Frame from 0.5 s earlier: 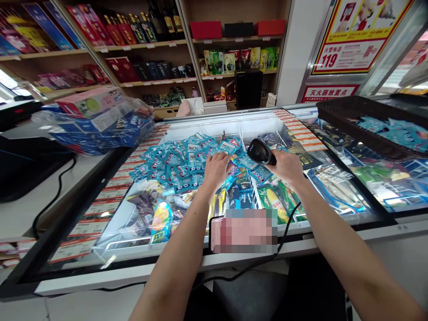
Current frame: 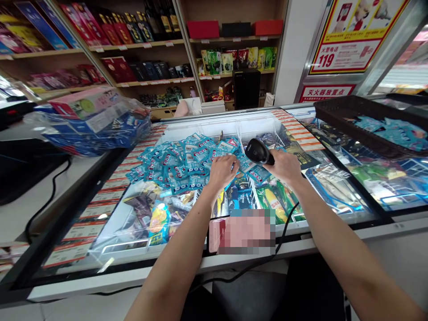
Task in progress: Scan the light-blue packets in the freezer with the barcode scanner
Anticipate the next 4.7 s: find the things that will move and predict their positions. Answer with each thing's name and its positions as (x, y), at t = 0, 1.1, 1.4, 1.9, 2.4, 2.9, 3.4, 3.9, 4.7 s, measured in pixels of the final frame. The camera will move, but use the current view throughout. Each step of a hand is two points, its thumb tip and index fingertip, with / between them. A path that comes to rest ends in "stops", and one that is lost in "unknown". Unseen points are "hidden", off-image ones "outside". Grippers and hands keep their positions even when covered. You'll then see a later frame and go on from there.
black barcode scanner: (259, 152) (255, 157) (253, 160) (252, 161) (252, 159) (262, 149) (264, 148) (275, 141) (275, 146)
light-blue packet: (242, 164) (229, 155) (229, 156) (229, 155) (229, 154) (226, 149) hidden hidden hidden
left hand: (239, 163)/(240, 163) (224, 153)/(218, 146) (224, 153)/(218, 147) (225, 154)/(219, 147) (225, 153)/(219, 147) (227, 157)/(228, 150) (231, 161)/(233, 160) (225, 161)/(234, 153) (255, 170)/(249, 163)
right hand: (264, 163)/(269, 157) (262, 166)/(265, 160) (260, 169)/(263, 162) (259, 170)/(261, 163) (260, 168)/(263, 161) (266, 161)/(272, 153) (269, 160)/(274, 154) (278, 153)/(285, 146) (279, 157)/(285, 152)

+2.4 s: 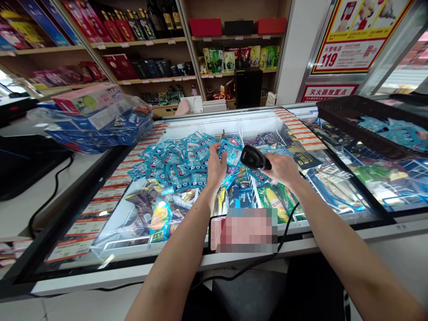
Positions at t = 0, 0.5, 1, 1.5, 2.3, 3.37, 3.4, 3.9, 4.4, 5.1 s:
black barcode scanner: (254, 158) (265, 148) (266, 147) (277, 140) (277, 145) (269, 152) (268, 152) (266, 154) (267, 154) (272, 150)
light-blue packet: hidden hidden hidden hidden (249, 165) (241, 151) (241, 151) (241, 151) (241, 151) (232, 149)
left hand: (227, 152)/(221, 145) (229, 155)/(230, 148) (232, 160)/(235, 158) (227, 159)/(236, 152) (257, 169)/(251, 162) (238, 156)/(234, 150) (238, 156)/(234, 149) (238, 155)/(235, 149) (238, 155)/(234, 148) (245, 164)/(247, 162)
right hand: (262, 167)/(265, 160) (268, 160)/(274, 152) (271, 159)/(276, 153) (280, 152)/(287, 145) (281, 156)/(287, 151) (276, 161)/(279, 154) (275, 161)/(278, 154) (274, 163)/(275, 155) (274, 163)/(276, 155) (279, 159)/(283, 153)

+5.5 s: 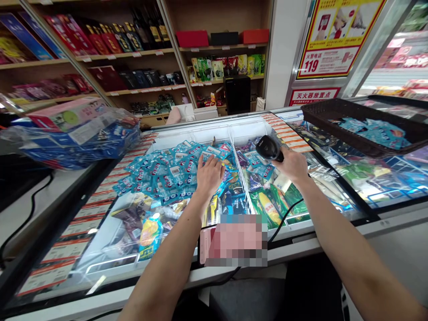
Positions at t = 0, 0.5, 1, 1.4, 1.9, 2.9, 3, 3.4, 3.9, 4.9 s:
black barcode scanner: (269, 149) (274, 145) (271, 145) (267, 148) (255, 160) (253, 162) (253, 162) (262, 153) (272, 145) (273, 147)
light-blue packet: hidden hidden (248, 158) (228, 155) (229, 157) (231, 154) (231, 154) (229, 155) hidden hidden
left hand: (225, 167)/(225, 166) (232, 165)/(233, 165) (253, 160)/(247, 163) (228, 154)/(227, 155) (219, 158)/(224, 155) (226, 158)/(227, 148) (226, 159)/(227, 148) (225, 159)/(226, 149) (228, 160)/(228, 156) (251, 174)/(246, 162)
right hand: (273, 160)/(280, 154) (277, 156)/(283, 150) (274, 156)/(281, 151) (272, 159)/(277, 154) (264, 168)/(265, 160) (263, 170)/(263, 162) (263, 170)/(264, 162) (268, 163)/(272, 156) (276, 157)/(282, 152) (276, 157)/(282, 154)

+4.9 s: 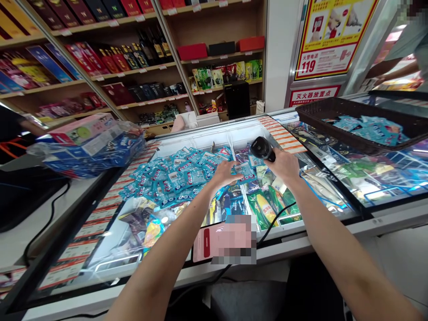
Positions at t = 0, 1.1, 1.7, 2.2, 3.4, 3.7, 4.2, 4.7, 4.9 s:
black barcode scanner: (263, 150) (247, 163) (246, 165) (248, 161) (268, 145) (267, 145) (265, 147) (261, 149) (258, 152)
light-blue packet: (242, 170) (226, 163) (226, 163) (226, 161) hidden hidden hidden hidden hidden
light-blue packet: hidden hidden hidden hidden hidden (255, 165) (251, 167) (232, 164) (220, 161)
left hand: (243, 177)/(240, 165) (224, 167)/(225, 156) (224, 167)/(224, 156) (225, 168)/(226, 156) (247, 170)/(255, 162) (251, 173)/(254, 173) (255, 180)/(256, 158) (238, 168)/(232, 159) (225, 162)/(222, 155)
right hand: (266, 159)/(272, 156) (254, 172)/(257, 164) (254, 173)/(255, 164) (256, 171)/(258, 162) (270, 155)/(277, 152) (270, 155)/(277, 152) (269, 157)/(274, 151) (266, 160)/(271, 155) (263, 163)/(268, 158)

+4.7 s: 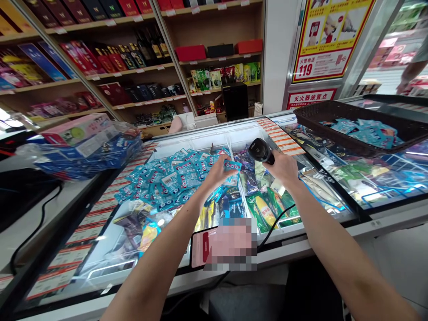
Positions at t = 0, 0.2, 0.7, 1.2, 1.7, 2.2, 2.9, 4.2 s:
black barcode scanner: (261, 152) (257, 155) (252, 162) (237, 165) (238, 168) (237, 167) (236, 168) (239, 163)
light-blue packet: (231, 167) (220, 163) (216, 168) (212, 163) (213, 162) (213, 161) (214, 161) hidden
left hand: (238, 171)/(231, 161) (225, 165)/(221, 157) (219, 168)/(219, 160) (206, 166)/(204, 163) (207, 166)/(204, 162) (209, 165)/(204, 161) (209, 165)/(204, 161) (206, 175)/(188, 150)
right hand: (265, 162)/(271, 158) (263, 165)/(268, 160) (257, 171)/(262, 165) (242, 173)/(246, 165) (244, 177)/(248, 170) (242, 175)/(247, 168) (242, 177)/(246, 169) (233, 175)/(241, 141)

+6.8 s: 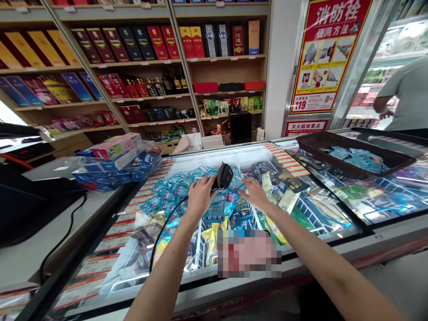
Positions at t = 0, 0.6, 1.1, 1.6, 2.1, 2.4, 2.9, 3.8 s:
black barcode scanner: (223, 177) (229, 180) (236, 187) (241, 189) stops
light-blue packet: hidden (248, 183) (257, 175) (259, 173) (258, 175) (259, 174) (259, 175) (274, 174)
left hand: (215, 189)/(218, 176) (221, 188)/(222, 181) (227, 193)/(229, 185) (231, 195)/(236, 186) stops
right hand: (240, 190)/(242, 180) (255, 183)/(251, 180) (264, 177)/(267, 170) (266, 175)/(267, 171) (266, 176)/(267, 173) (266, 176)/(268, 173) (267, 176)/(268, 172) (280, 175)/(283, 171)

